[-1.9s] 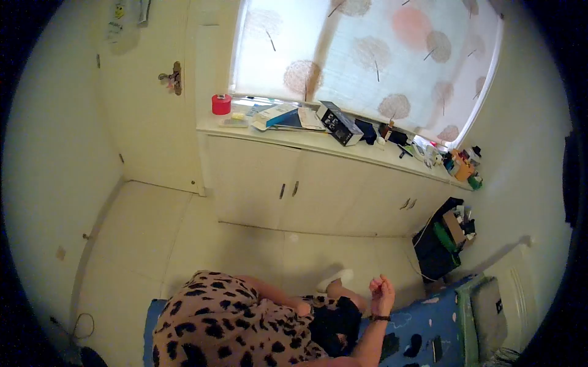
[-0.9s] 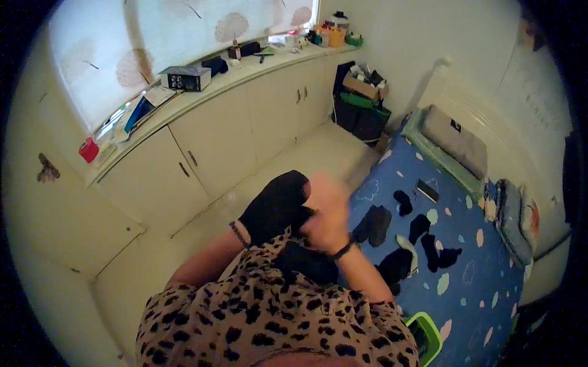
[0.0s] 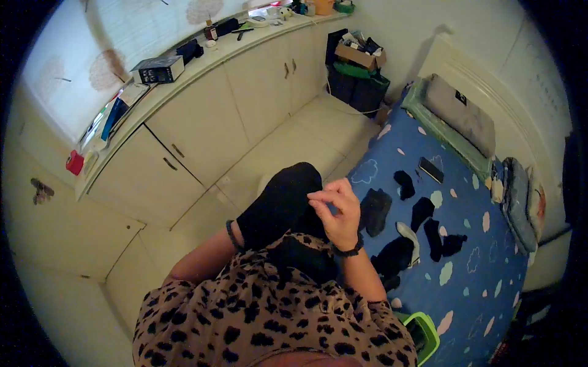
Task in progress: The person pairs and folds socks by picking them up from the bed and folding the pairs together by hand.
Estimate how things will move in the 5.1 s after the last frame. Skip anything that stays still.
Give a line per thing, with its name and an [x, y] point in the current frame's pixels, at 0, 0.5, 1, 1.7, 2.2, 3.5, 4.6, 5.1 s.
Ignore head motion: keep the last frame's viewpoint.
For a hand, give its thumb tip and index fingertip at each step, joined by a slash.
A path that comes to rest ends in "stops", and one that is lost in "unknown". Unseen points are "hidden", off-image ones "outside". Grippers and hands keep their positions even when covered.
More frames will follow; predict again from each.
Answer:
black ankle sock: [278, 204] [267, 186] [274, 197] [312, 193] [306, 212] [307, 221] [302, 221] [271, 231]
left hand: [313, 204]/[318, 190] [295, 183]/[303, 165] [304, 196]/[311, 180] [269, 192]/[291, 191] [299, 223]/[307, 205] [293, 215]/[300, 212] [289, 222]/[296, 211] [271, 210]/[275, 202]
right hand: [313, 202]/[317, 192] [342, 180]/[347, 183] [313, 177]/[306, 174] [359, 184]/[356, 182] [320, 219]/[325, 216] [303, 221]/[308, 209] [308, 203]/[309, 204] [313, 181]/[315, 172]

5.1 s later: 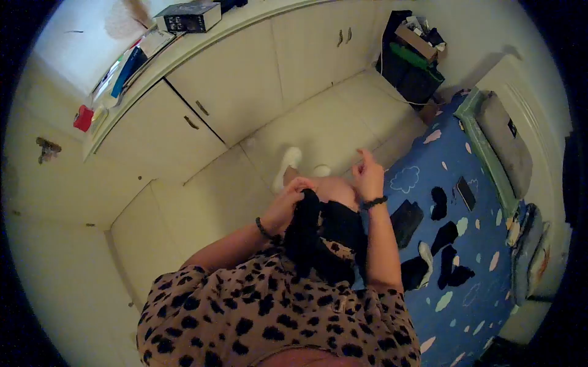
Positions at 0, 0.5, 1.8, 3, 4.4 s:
black ankle sock: [304, 218] [303, 174] [348, 198] [336, 214] [345, 223]
left hand: [307, 196]/[312, 188] [307, 152]/[307, 132] [338, 192]/[343, 147] [324, 220]/[321, 186] [334, 198]/[330, 193]
right hand: [353, 168]/[357, 158] [350, 161]/[354, 152] [387, 201]/[388, 184] [340, 214]/[344, 196] [373, 229]/[374, 228]

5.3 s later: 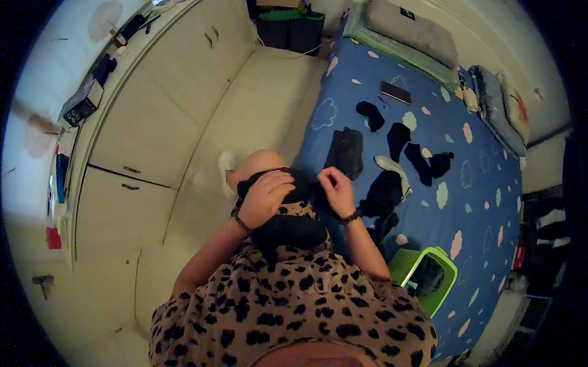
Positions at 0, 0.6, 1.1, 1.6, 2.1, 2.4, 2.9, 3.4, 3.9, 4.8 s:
black ankle sock: [296, 184] [302, 186] [301, 190] [298, 185] [280, 185] [275, 183] [270, 194] [293, 177] [339, 106] [342, 110]
black ankle sock: [371, 116] [371, 116] [371, 116] [371, 116] [371, 116] [371, 116] [371, 116] [371, 116] [371, 116] [303, 149]
left hand: [285, 191]/[289, 182] [293, 194]/[298, 179] [298, 196]/[299, 174] [299, 195]/[291, 163] [255, 179]/[251, 177] [258, 178]/[252, 169] [254, 208]/[253, 198] [273, 167]/[274, 158] [291, 107]/[286, 95] [304, 162]/[300, 130]
right hand: [322, 174]/[323, 176] [312, 181]/[316, 175] [306, 185]/[308, 180] [325, 114]/[325, 116] [298, 164]/[300, 168] [296, 163]/[297, 162] [297, 178]/[298, 179] [322, 173]/[327, 169] [363, 107]/[369, 108] [312, 141]/[307, 140]

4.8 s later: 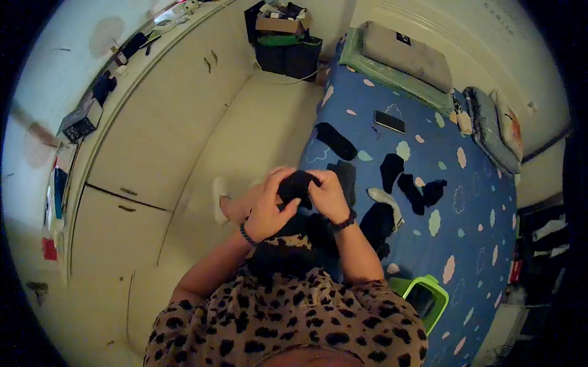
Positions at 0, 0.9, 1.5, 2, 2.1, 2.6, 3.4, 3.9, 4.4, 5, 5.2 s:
black ankle sock: [296, 186] [255, 224] [265, 219] [271, 225] [273, 225] [267, 233] [273, 228] [266, 215] [276, 204] [247, 221] [250, 227]
left hand: [296, 202]/[292, 172] [208, 229]/[216, 225] [204, 236]/[216, 225] [280, 263]/[273, 255] [277, 258]/[270, 250] [253, 271]/[248, 236] [256, 236]/[280, 231] [225, 229]/[264, 215] [233, 226]/[248, 219] [232, 255]/[236, 243] [238, 263]/[245, 248]
right hand: [304, 182]/[299, 181] [283, 259]/[278, 251] [306, 245]/[303, 222] [280, 260]/[282, 250] [283, 261]/[284, 253] [286, 265]/[287, 250] [280, 229]/[278, 222] [297, 218]/[281, 209] [327, 196]/[323, 195] [330, 216]/[332, 219] [316, 221]/[314, 220]

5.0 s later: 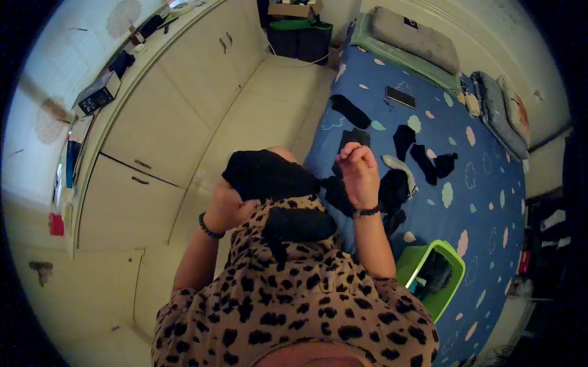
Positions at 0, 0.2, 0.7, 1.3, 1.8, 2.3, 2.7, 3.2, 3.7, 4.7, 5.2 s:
black ankle sock: [266, 174] [270, 181] [277, 185] [288, 177] [288, 194] [291, 180] [283, 178] [296, 142] [296, 180] hidden hidden
black ankle sock: [403, 140] [403, 140] [403, 140] [403, 140] [403, 140] [403, 140] [403, 140] [403, 140] [403, 140] [297, 158] [275, 179]
left hand: [254, 197]/[258, 182] [259, 207]/[268, 188] [277, 215]/[276, 194] [259, 205]/[253, 191] [277, 174]/[267, 180] [256, 153]/[261, 160] [246, 164]/[248, 168] [248, 125]/[251, 126] [266, 166]/[266, 164] [268, 129]/[278, 137] [252, 150]/[269, 154]
right hand: [352, 156]/[354, 159] [338, 163]/[336, 161] [295, 184]/[292, 176] [292, 168]/[295, 163] [294, 189]/[299, 175] [327, 177]/[325, 171] [315, 161]/[316, 164] [340, 118]/[336, 118] [336, 159]/[336, 159] [304, 134]/[304, 128] [277, 167]/[280, 154]

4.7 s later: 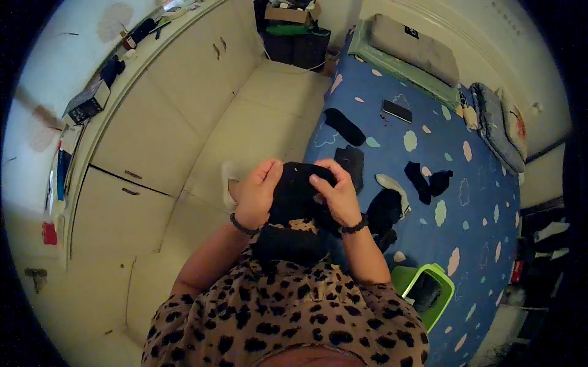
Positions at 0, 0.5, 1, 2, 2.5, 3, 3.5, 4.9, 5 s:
black ankle sock: [301, 182] [280, 202] [269, 205] [254, 208] [272, 202] [292, 189] [292, 191] [288, 205] [285, 201]
left hand: [279, 163]/[289, 171] [265, 187]/[280, 190] [255, 188]/[278, 191] [258, 209]/[264, 193] [257, 208]/[274, 188] [263, 199]/[273, 199] [262, 201]/[269, 208] [259, 211]/[266, 208] [267, 215]/[272, 203]
right hand: [314, 173]/[314, 165] [290, 207]/[294, 197] [305, 160]/[306, 161] outside [288, 215]/[285, 208] [327, 176]/[307, 173] [324, 178]/[301, 172] [314, 205]/[304, 203] [306, 207]/[298, 203]

